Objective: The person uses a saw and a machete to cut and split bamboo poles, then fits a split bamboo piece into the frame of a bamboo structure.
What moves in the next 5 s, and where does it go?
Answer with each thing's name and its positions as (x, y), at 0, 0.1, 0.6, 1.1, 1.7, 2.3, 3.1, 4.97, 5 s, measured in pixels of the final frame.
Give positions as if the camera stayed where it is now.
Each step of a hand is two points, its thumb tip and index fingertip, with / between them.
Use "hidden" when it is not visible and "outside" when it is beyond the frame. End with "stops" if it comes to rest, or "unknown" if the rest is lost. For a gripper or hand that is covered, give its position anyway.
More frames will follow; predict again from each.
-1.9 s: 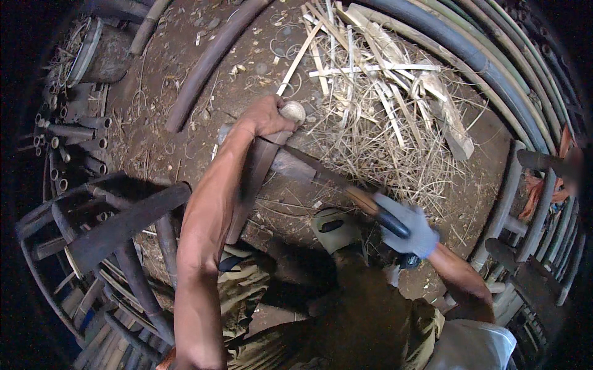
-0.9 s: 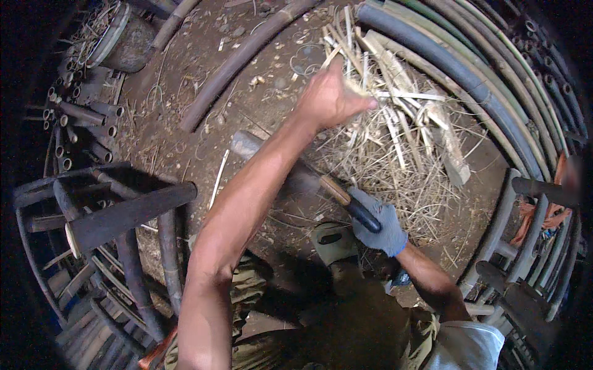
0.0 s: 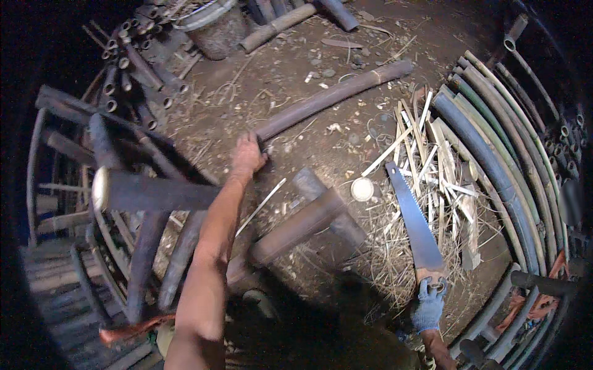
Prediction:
hand saw: (417, 231) (417, 230) (416, 229) (416, 229) (416, 229) (425, 222) (420, 239) (411, 206) (410, 205)
short brown bamboo pole: (289, 235) (289, 235) (281, 242) (293, 287) (278, 284) (263, 223) (273, 206) (235, 228) (235, 228)
long brown bamboo pole: (332, 95) (331, 95) (324, 113) (310, 201) (290, 229) stops
left hand: (263, 156)/(251, 133) (260, 147)/(251, 124) (272, 155)/(283, 160) (243, 272)/(238, 245) (299, 301)/(296, 266) (272, 246)/(258, 213) (283, 198)/(281, 183) (316, 219)/(301, 194) (325, 220)/(309, 193)
right hand: (416, 305)/(428, 279) (409, 304)/(422, 280) (304, 222)/(297, 207) (335, 295)/(323, 276) (331, 292)/(319, 266) (420, 298)/(425, 281) (410, 301)/(420, 273) (430, 291)/(450, 266) (429, 292)/(449, 266)

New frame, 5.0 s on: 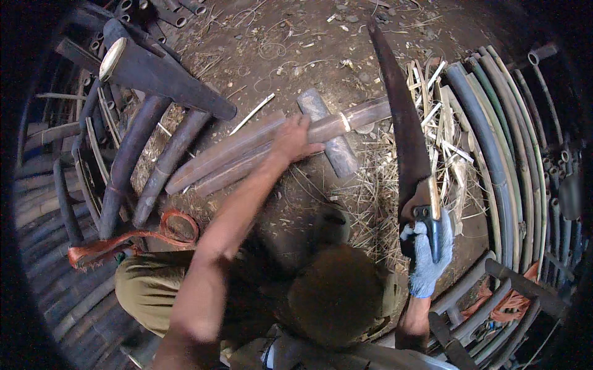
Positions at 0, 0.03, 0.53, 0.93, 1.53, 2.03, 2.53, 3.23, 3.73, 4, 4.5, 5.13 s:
hand saw: (410, 148) (408, 147) (381, 153) (368, 171) (372, 181) (373, 182) (374, 191) (352, 128) (352, 131) (373, 183) (370, 183) (352, 142)
long brown bamboo pole: (287, 146) (288, 146) (307, 137) (311, 138) (311, 140) stops
left hand: (313, 142)/(303, 115) (322, 146)/(311, 117) (335, 136)/(323, 114) (339, 124)/(316, 117) (341, 130)/(322, 117) (336, 140)/(325, 118) (336, 140)/(325, 118) (338, 142)/(326, 118) (337, 139)/(323, 116) (333, 140)/(323, 118) (333, 142)/(323, 119) (333, 136)/(321, 113)
right hand: (421, 228)/(442, 210) (420, 229)/(440, 211) (399, 230)/(416, 205) (386, 249)/(402, 221) (394, 265)/(403, 243) (392, 263)/(401, 244) (391, 270)/(403, 247) (374, 193)/(382, 165) (372, 195)/(383, 163) (397, 256)/(403, 233) (396, 255)/(403, 232) (373, 213)/(383, 196)

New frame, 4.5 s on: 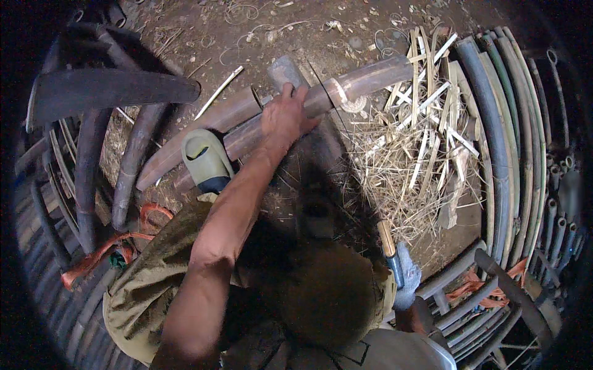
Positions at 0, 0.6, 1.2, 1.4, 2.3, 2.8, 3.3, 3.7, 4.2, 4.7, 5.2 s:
hand saw: (359, 174) (342, 125) (347, 115) (351, 129) (364, 121) (360, 206) (408, 158) (399, 238) (401, 269) hidden hidden
bamboo tube offcut with pale node: hidden hidden hidden hidden (382, 110) (382, 110) (382, 110) (438, 73) hidden hidden hidden
left hand: (317, 123)/(304, 95) (317, 115)/(302, 87) (317, 119)/(303, 89) (318, 120)/(301, 88) (320, 119)/(309, 91) (316, 124)/(306, 95) (339, 81)/(317, 60) (412, 45)/(403, 45) (296, 177)/(291, 144) (184, 263)/(186, 259) (257, 271)/(258, 273)
right hand: (383, 255)/(393, 231) (361, 211)/(373, 189) (360, 184)/(372, 153) (367, 202)/(378, 175) (351, 194)/(370, 163) (361, 284)/(372, 263) (381, 247)/(406, 227) (394, 302)/(391, 293) (398, 259)/(398, 250) (394, 222)/(396, 206) (328, 212)/(327, 191)

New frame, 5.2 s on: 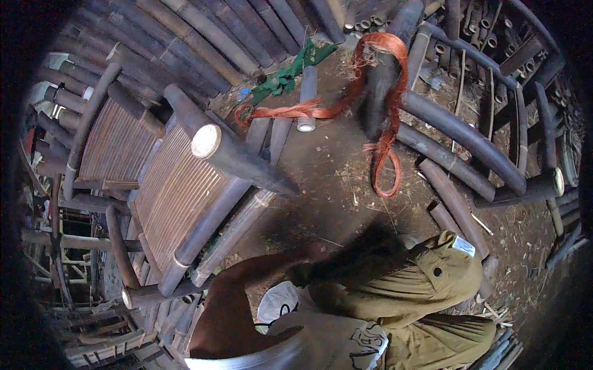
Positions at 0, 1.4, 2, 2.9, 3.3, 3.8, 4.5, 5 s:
short brown bamboo pole: (456, 205) (456, 205) (456, 205) (456, 205) (466, 219) (509, 253) (521, 284) (470, 274)
long brown bamboo pole: (451, 229) (451, 229) (469, 232) (505, 236) (521, 261) stops
machete with wooden handle: hidden (352, 164) (486, 260) (484, 290) (483, 297) (463, 306) (483, 358) (455, 343)
short grey support log: (471, 289) (471, 289) (471, 289) (471, 289) (475, 283) (463, 296) (473, 299) (482, 303)
left hand: (314, 264)/(309, 264) (341, 145)/(348, 149) (497, 255)/(487, 259) (499, 241)/(501, 222) (466, 242)/(482, 230) (503, 253)/(507, 243) (554, 229)/(550, 246) (485, 241)/(475, 238)
right hand: (461, 319)/(466, 313) (528, 303)/(540, 290) (519, 245)/(488, 264) (423, 346)/(422, 352) (460, 303)/(462, 311) (441, 308)/(442, 317) (469, 358)/(473, 346) (460, 344)/(455, 341)

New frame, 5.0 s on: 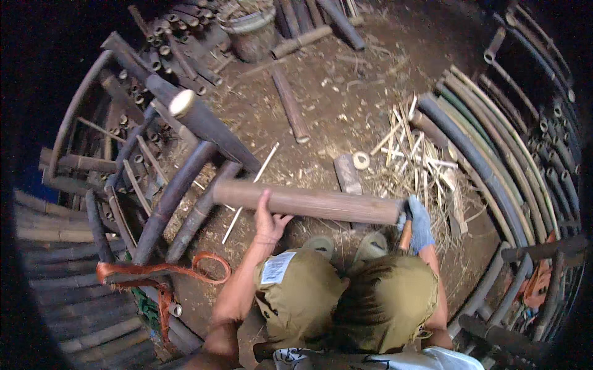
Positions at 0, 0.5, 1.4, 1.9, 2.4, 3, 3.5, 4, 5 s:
short brown bamboo pole: (308, 203) (298, 212) (300, 206) (296, 221) stops
machete with wooden handle: (407, 205) (368, 193) (376, 181) (360, 187) (345, 181) (350, 187) (351, 174) (353, 194) (351, 173)
left hand: (265, 190)/(274, 190) (259, 206)/(272, 212) (310, 221)/(323, 195) (305, 230)/(315, 208) (307, 229)/(309, 212) stops
right hand: (410, 198)/(405, 205) (356, 227)/(370, 223) (385, 206)/(389, 194) (374, 220)/(378, 209) (362, 216)/(366, 209) (362, 213)/(367, 208) (360, 211)/(365, 208) (365, 218)/(372, 218) (361, 211)/(368, 206)

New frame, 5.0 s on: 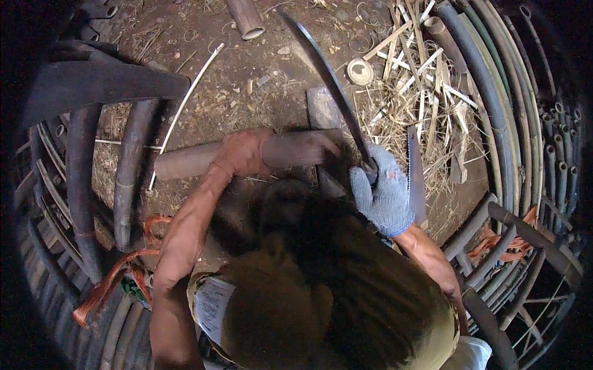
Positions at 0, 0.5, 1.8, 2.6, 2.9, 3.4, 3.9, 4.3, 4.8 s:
machete with wooden handle: (338, 95) (335, 125) (336, 94) (334, 113) (335, 116) (339, 103) (346, 91) (344, 88) (349, 109)
left hand: (265, 171)/(270, 139) (268, 170)/(269, 142) (260, 158)/(267, 132) (261, 163)/(267, 124) (260, 160)/(266, 124) (260, 158)/(265, 123) (256, 155)/(262, 126) (261, 165)/(265, 124) (262, 163)/(264, 127)

